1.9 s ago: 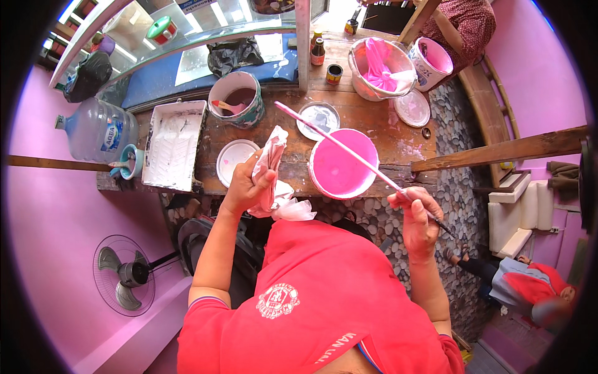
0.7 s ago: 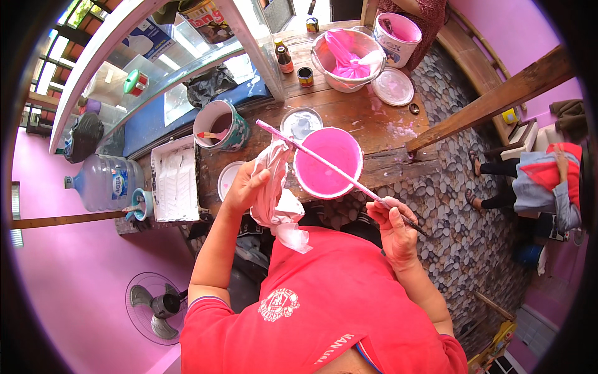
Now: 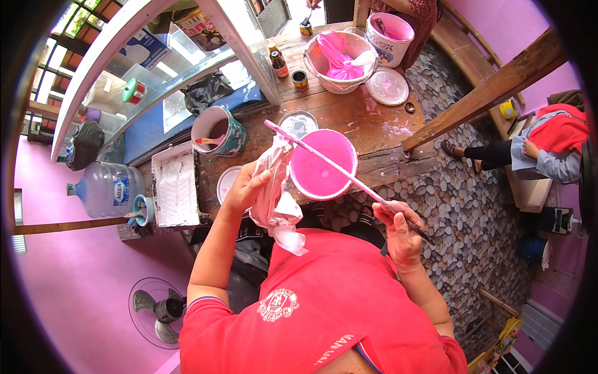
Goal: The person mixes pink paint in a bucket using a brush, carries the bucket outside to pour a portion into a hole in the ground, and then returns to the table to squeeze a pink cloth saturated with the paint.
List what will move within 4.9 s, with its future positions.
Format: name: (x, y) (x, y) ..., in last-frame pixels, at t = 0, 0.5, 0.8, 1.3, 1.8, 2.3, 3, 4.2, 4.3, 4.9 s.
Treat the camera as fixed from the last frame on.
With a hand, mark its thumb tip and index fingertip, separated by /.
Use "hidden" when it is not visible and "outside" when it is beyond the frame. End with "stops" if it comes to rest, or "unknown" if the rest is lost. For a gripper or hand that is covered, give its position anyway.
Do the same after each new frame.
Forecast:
long thin paintbrush: (349, 177) (363, 178) (370, 184) (373, 196) (362, 180) (362, 167) (358, 170) (355, 170) (356, 171) (361, 169)
crumpled white plastic bag: (274, 192) (276, 192) (276, 192) (259, 190) (210, 193) (174, 189) (173, 167) (181, 168) stops
left hand: (266, 175)/(282, 161) (269, 169)/(284, 157) (270, 171)/(284, 162) (247, 177)/(260, 175) (199, 184)/(204, 175) (149, 178)/(144, 179) (161, 160)/(152, 170) (177, 168)/(171, 181) (177, 169)/(172, 181) (179, 175)/(173, 175)
right hand: (399, 214)/(388, 204) (398, 227)/(396, 214) (404, 223)/(399, 211) (381, 203)/(379, 196) (364, 184)/(362, 179) (366, 171)/(364, 166) (360, 172)/(358, 169) (352, 172)/(352, 168) (352, 172)/(353, 168) (357, 171)/(358, 167)

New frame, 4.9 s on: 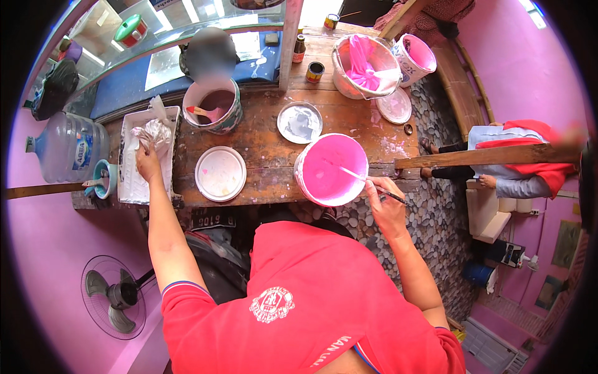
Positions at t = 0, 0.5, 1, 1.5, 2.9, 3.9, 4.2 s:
long thin paintbrush: (363, 180) (364, 180) (363, 181) (365, 177) (361, 170) (358, 154) (358, 154)
left hand: (151, 143)/(144, 142) (148, 143)/(141, 143) (154, 144)/(150, 141) (152, 145)/(147, 143) (146, 166)/(132, 167) (273, 219)/(273, 222) (284, 237)/(291, 244)
right hand: (368, 184)/(368, 181) (369, 184)/(370, 180) (369, 183)/(370, 182) (374, 180)/(374, 178) (369, 170)/(370, 169) (387, 93)/(384, 96) (368, 52)/(371, 52)

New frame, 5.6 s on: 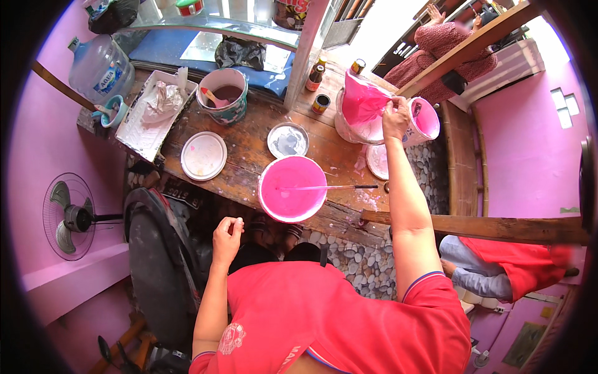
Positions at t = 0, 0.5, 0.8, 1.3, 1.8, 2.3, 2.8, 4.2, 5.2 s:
pink plastic bag: (363, 101) (382, 107) (412, 91) (425, 175) (362, 279) (349, 285) (349, 276) (324, 241) (326, 231)
left hand: (240, 219)/(239, 226) (232, 209)/(232, 215) (231, 192)/(231, 195) (359, 196)/(358, 146) (321, 232)/(339, 238) (321, 250)/(339, 239) (322, 256)/(339, 241) (343, 269)/(350, 241) (347, 244)/(352, 228)
right hand: (389, 101)/(391, 101) (420, 91)/(421, 93) (459, 83)/(461, 85) (542, 151)/(540, 154) (464, 275)/(471, 264) (374, 289)/(424, 255) (383, 275)/(390, 264) (336, 208)/(342, 199) (341, 199)/(340, 194)

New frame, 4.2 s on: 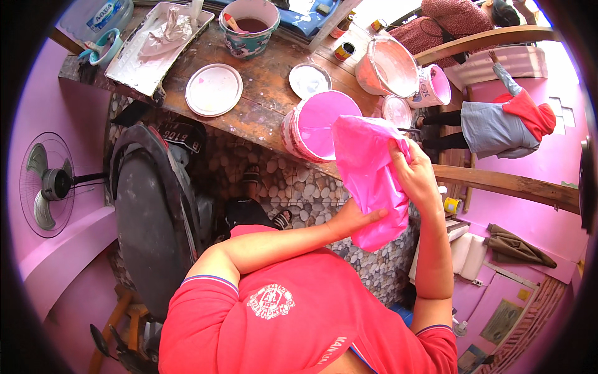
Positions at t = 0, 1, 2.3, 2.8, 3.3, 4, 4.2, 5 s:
pink plastic bag: (374, 180) (372, 171) (364, 162) (363, 162) (365, 160) (363, 159) stops
left hand: (387, 212)/(383, 186) (394, 184)/(393, 170) (384, 172)/(389, 169) (378, 172)/(384, 170) (381, 168)/(386, 166) stops
right hand: (391, 145)/(390, 138) (383, 140)/(376, 136) (368, 133)/(364, 131) (364, 132)/(364, 128) (364, 132)/(364, 130) (363, 132)/(365, 143) (362, 135)/(362, 139) (356, 154)/(355, 133)

